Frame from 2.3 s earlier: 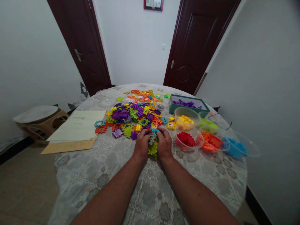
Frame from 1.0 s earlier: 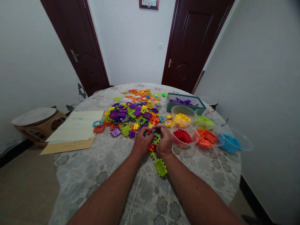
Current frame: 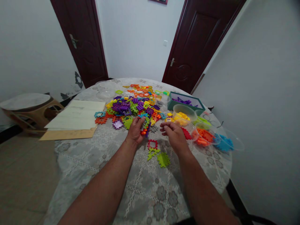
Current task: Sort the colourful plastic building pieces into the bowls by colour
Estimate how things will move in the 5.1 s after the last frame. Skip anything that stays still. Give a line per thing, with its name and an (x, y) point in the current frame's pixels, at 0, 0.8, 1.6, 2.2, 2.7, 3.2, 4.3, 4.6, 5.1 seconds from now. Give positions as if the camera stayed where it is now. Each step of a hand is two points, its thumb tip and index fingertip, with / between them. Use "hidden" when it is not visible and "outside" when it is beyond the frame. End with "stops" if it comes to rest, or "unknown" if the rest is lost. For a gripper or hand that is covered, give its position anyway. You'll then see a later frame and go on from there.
lime green square piece: (163, 160) (188, 137) hidden hidden hidden hidden hidden hidden hidden
lime green triangular piece: (152, 153) (152, 153) (152, 153) (180, 131) hidden hidden hidden hidden hidden
red square frame piece: (152, 145) (152, 145) (152, 145) (152, 145) (152, 145) (151, 151) hidden hidden hidden
light blue toothed piece: (143, 116) (144, 116) (143, 116) (143, 116) (145, 116) (146, 117) (159, 124) (162, 124) (195, 117)
lime green lattice piece: (146, 123) (146, 122) (146, 124) (146, 123) (148, 124) (149, 125) (156, 135) stops
flat purple toothed piece: (148, 131) (148, 132) (148, 132) (148, 133) (148, 134) (148, 135) (146, 145) (146, 142) (147, 142)
orange ridged piece: (143, 133) (144, 132) (143, 133) (144, 133) (145, 133) (145, 134) (148, 141) (148, 139) (148, 138)
left hand: (147, 118)/(144, 118) (148, 118)/(145, 117) (148, 118)/(145, 118) (148, 117)/(146, 117) (149, 118)/(146, 118) (150, 118)/(148, 119) (158, 128)/(160, 127) (159, 127)/(159, 128) (159, 125)/(158, 127)
right hand: (165, 127)/(161, 126) (190, 145)/(186, 135) (155, 158)/(149, 148) (182, 136)/(179, 130) (194, 118)/(191, 116) (152, 154)/(150, 146) (163, 128)/(160, 128) (166, 127)/(164, 125) (200, 119)/(197, 116)

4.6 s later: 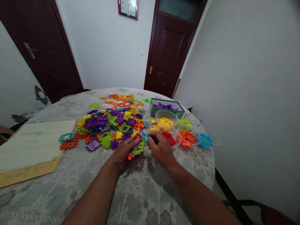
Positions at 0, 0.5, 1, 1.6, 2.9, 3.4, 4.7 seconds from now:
light blue toothed piece: (145, 136) (176, 123) hidden hidden hidden hidden hidden
red toothed piece: (139, 136) (139, 135) (141, 139) (142, 139) (144, 142) (145, 147) hidden
lime green lattice piece: (139, 149) (139, 147) (140, 153) (140, 154) (142, 157) (141, 167) (148, 146)
flat purple toothed piece: (128, 162) (130, 161) (127, 167) (127, 167) (128, 168) (126, 174) (135, 160)
orange ridged piece: (131, 157) (131, 156) (131, 161) (131, 161) (132, 163) (129, 170) (136, 156)
left hand: (142, 140)/(143, 140) (142, 138)/(141, 139) (142, 141)/(144, 144) (144, 140)/(144, 143) (146, 144)/(147, 145) (146, 151)/(150, 151) (143, 140)/(144, 143)
right hand: (149, 139)/(147, 136) (180, 125)/(177, 122) (211, 134)/(211, 131) (208, 137)/(206, 135) (187, 142)/(185, 139) (149, 148)/(144, 143) (150, 152)/(147, 144)

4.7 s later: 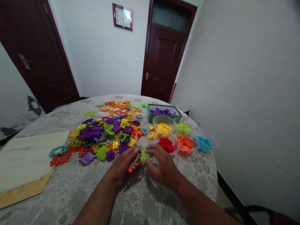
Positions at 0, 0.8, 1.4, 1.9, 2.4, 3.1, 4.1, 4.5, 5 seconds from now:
grey toothed piece: (137, 159) (137, 153) (139, 151) hidden hidden hidden hidden hidden hidden
flat purple toothed piece: (132, 173) (135, 163) (128, 171) (133, 162) (138, 156) (159, 152) hidden hidden hidden
orange ridged piece: (133, 167) (132, 162) (133, 164) (130, 161) (133, 156) (136, 154) (144, 154) stops
left hand: (140, 150)/(141, 152) (137, 154)/(137, 146) (138, 150)/(141, 146) (132, 157)/(135, 147) (136, 153)/(135, 142) (138, 152)/(136, 144) (144, 156)/(145, 148) stops
right hand: (148, 162)/(144, 154) (182, 124)/(181, 122) (146, 153)/(142, 153) (148, 112)/(145, 111) (138, 163)/(134, 147) (157, 163)/(155, 145) (152, 150)/(148, 144) (155, 147)/(152, 142) (157, 150)/(153, 143)

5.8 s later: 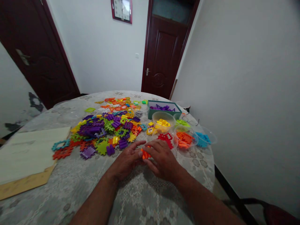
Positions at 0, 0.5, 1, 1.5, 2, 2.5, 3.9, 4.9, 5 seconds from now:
orange ridged piece: (146, 154) (184, 133) hidden hidden hidden hidden hidden hidden hidden
left hand: (144, 151)/(147, 142) (145, 153)/(145, 144) (140, 138)/(138, 131) (153, 134)/(150, 123) (156, 133)/(152, 127) (150, 138)/(148, 133) (134, 138)/(131, 129) (124, 145)/(122, 139) (124, 146)/(122, 140)
right hand: (145, 161)/(141, 151) (185, 129)/(186, 124) (134, 192)/(135, 190) (135, 180)/(134, 181) (134, 181)/(136, 182) (136, 181)/(135, 182) (138, 183)/(135, 186) (139, 158)/(139, 152) (140, 156)/(140, 151)

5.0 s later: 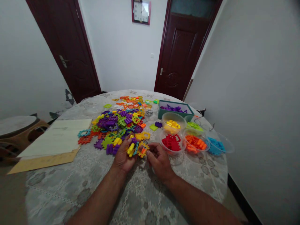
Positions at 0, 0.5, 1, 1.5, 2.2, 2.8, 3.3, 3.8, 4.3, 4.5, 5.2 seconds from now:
yellow toothed ring piece: (142, 149) (150, 146) (178, 119) hidden hidden hidden hidden hidden hidden hidden hidden
small yellow piece: hidden hidden (139, 141) (143, 144) (144, 147) (176, 126) hidden hidden hidden hidden hidden
teal gear piece: (136, 149) (139, 149) (139, 153) (141, 160) (143, 160) (142, 156) (140, 155) (152, 139) (199, 129) (219, 134) hidden
yellow ridged piece: (131, 149) (132, 151) (133, 154) (137, 156) (134, 162) (134, 161) (133, 159) (134, 160) (134, 160) (136, 161) (136, 166)
left hand: (133, 140)/(132, 135) (134, 141)/(133, 136) (137, 143)/(139, 137) (140, 145)/(144, 141) (142, 145)/(147, 143) (139, 140)/(146, 142) (138, 140)/(143, 143) (140, 141)/(146, 143) (142, 145)/(146, 139) (145, 148)/(147, 139) (143, 142)/(152, 144)
right hand: (147, 152)/(147, 147) (155, 150)/(156, 145) (182, 121)/(182, 118) (147, 145)/(144, 139) (148, 148)/(144, 146) (180, 125)/(179, 121) (144, 154)/(139, 153) (158, 139)/(156, 137) (209, 128)/(206, 126) (230, 134)/(226, 132) (161, 151)/(157, 143)

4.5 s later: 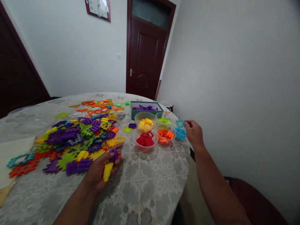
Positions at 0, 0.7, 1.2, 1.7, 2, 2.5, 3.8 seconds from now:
purple ridged piece: (114, 155) (116, 159) (120, 156) (150, 109) hidden hidden hidden
yellow ridged piece: (108, 171) (109, 177) (109, 176) (109, 173) (110, 172) (113, 166) hidden
yellow piece with cartoon face: (107, 161) (110, 164) (111, 162) (110, 161) (110, 161) (108, 161) (117, 158)
left hand: (116, 155)/(119, 145) (114, 148)/(124, 148) (116, 149)/(121, 152) (113, 147)/(121, 149) (110, 147)/(119, 149) (108, 147)/(117, 149) (120, 153)/(120, 146)
right hand: (186, 123)/(184, 122) (134, 152)/(128, 146) (123, 158)/(119, 156) (148, 112)/(148, 108) (134, 135)/(130, 133) (115, 174)/(108, 160) (123, 159)/(116, 154)

